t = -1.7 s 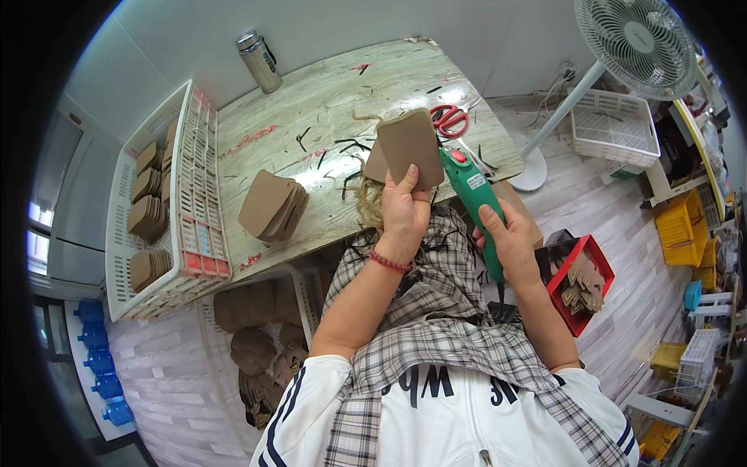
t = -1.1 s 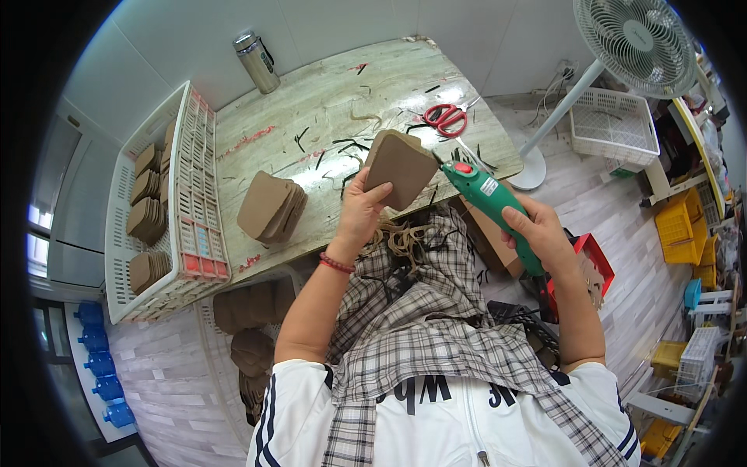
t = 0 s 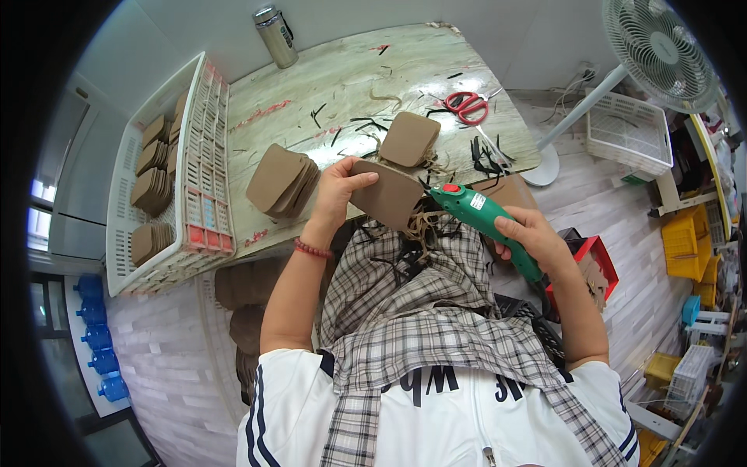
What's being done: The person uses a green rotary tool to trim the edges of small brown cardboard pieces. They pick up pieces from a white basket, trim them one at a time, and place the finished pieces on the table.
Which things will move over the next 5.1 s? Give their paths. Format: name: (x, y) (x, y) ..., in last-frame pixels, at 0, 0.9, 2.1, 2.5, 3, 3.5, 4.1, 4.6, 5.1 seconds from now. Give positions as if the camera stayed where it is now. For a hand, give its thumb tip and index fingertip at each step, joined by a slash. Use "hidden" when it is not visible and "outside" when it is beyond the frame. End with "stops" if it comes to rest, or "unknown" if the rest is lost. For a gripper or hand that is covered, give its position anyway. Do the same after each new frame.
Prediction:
green electric cutter: (482, 214) (438, 201) (485, 208) (485, 205) (500, 188) (516, 197) (494, 206) (482, 214) (473, 222)
brown cardboard piece: (385, 194) (386, 219) (277, 177) stops
brown cardboard piece: (410, 139) (410, 139) (402, 124) (410, 123) (437, 141) (427, 158) (424, 195) (390, 201) (394, 217)
left hand: (375, 176)/(371, 169) (371, 192)/(369, 172) (399, 135)/(390, 129) (408, 134)/(400, 122) (434, 154)/(427, 138) (412, 166)/(413, 149) (409, 198)/(416, 181) (380, 189)/(376, 177) (389, 200)/(390, 184)
right hand: (499, 219)/(491, 229) (452, 208)/(446, 210) (489, 216)/(482, 219) (490, 215)/(482, 216) (507, 197)/(496, 197) (529, 208)/(517, 206) (504, 215)/(495, 215) (499, 221)/(490, 229) (486, 229)/(479, 231)

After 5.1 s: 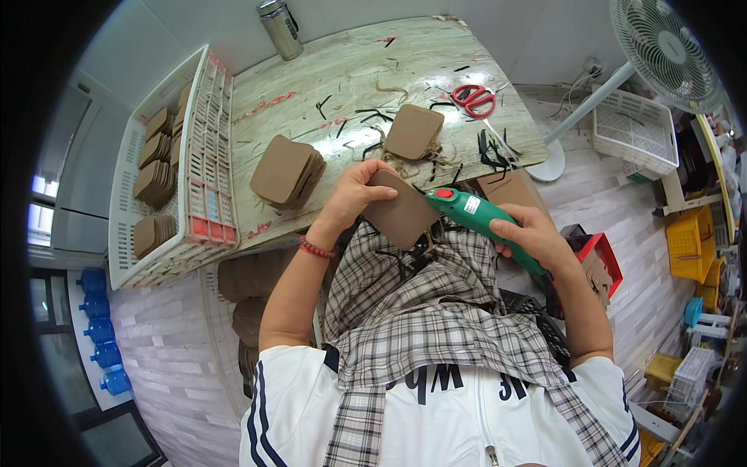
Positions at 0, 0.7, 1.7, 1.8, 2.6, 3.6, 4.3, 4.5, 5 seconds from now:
green electric cutter: (480, 216) (464, 196) (493, 197) (493, 197) (510, 175) (503, 196) (485, 212) (477, 213) (455, 190)
brown cardboard piece: (400, 210) (269, 167) (280, 170) stops
brown cardboard piece: (413, 131) (413, 131) (413, 110) (413, 109) (447, 137) (434, 191) (402, 201) (407, 212) (360, 183)
left hand: (395, 193)/(396, 176) (258, 171)/(241, 163) (413, 128)/(405, 114) (413, 127)/(405, 114) (445, 155)/(438, 135) (414, 197)/(423, 177) (397, 182)/(394, 173) (405, 194)/(402, 185) (346, 172)/(339, 156)
right hand: (493, 223)/(486, 226) (477, 204)/(469, 211) (498, 207)/(492, 210) (499, 207)/(491, 210) (517, 185)/(505, 190) (517, 205)/(509, 212) (499, 218)/(493, 224) (490, 219)/(485, 224) (464, 195)/(459, 203)

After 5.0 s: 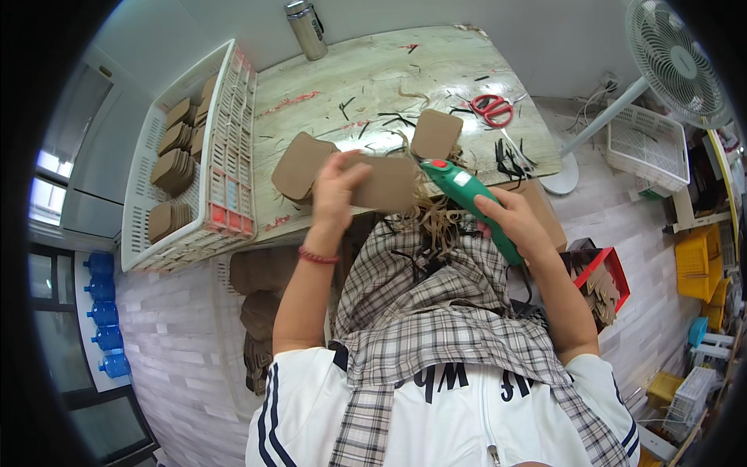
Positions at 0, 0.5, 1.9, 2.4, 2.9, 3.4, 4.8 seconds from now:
green electric cutter: (470, 195) (504, 203) (518, 185) (528, 193) (511, 197) (496, 212) (502, 213)
brown cardboard piece: (379, 183) (301, 164) (301, 164) (301, 164) (301, 164) (301, 164) hidden
brown cardboard piece: (435, 134) (435, 134) (458, 139) (448, 159) (444, 190) (405, 193) (300, 165)
left hand: (365, 172)/(359, 156) (419, 147)/(391, 126) (453, 156)/(447, 138) (430, 169)/(435, 150) (426, 195)/(436, 179) (395, 177)/(390, 170) (371, 141)/(346, 121)
right hand: (479, 200)/(474, 208) (513, 208)/(506, 219) (525, 193)/(513, 197) (542, 202)/(533, 208) (523, 205)/(515, 213) (511, 215)/(503, 226) (515, 220)/(506, 229)

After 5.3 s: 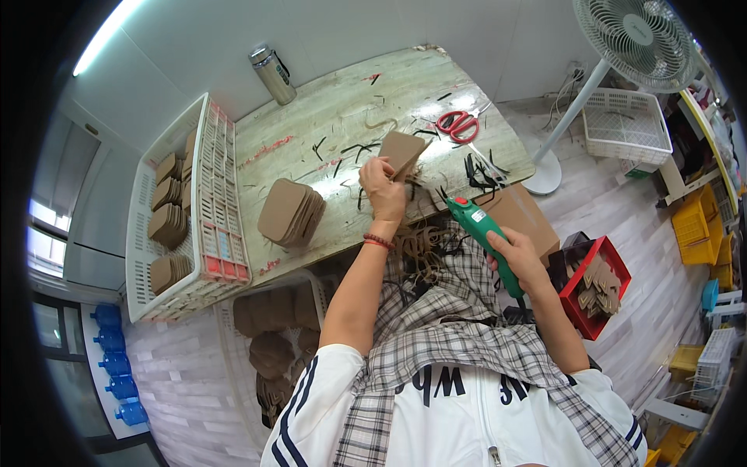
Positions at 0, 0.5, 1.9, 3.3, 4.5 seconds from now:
green electric cutter: (483, 228) (474, 218) (487, 215) (462, 232) (481, 225)
brown cardboard piece: (399, 154) (385, 154) (410, 201) (398, 238) (283, 212)
left hand: (402, 173)/(390, 167) (396, 165)/(390, 155) (401, 215)/(404, 191) (392, 225)/(391, 217) (397, 163)/(376, 155)
right hand: (491, 233)/(486, 242) (480, 226)/(475, 230) (497, 223)/(494, 225) (470, 235)/(467, 241) (489, 231)/(485, 240)

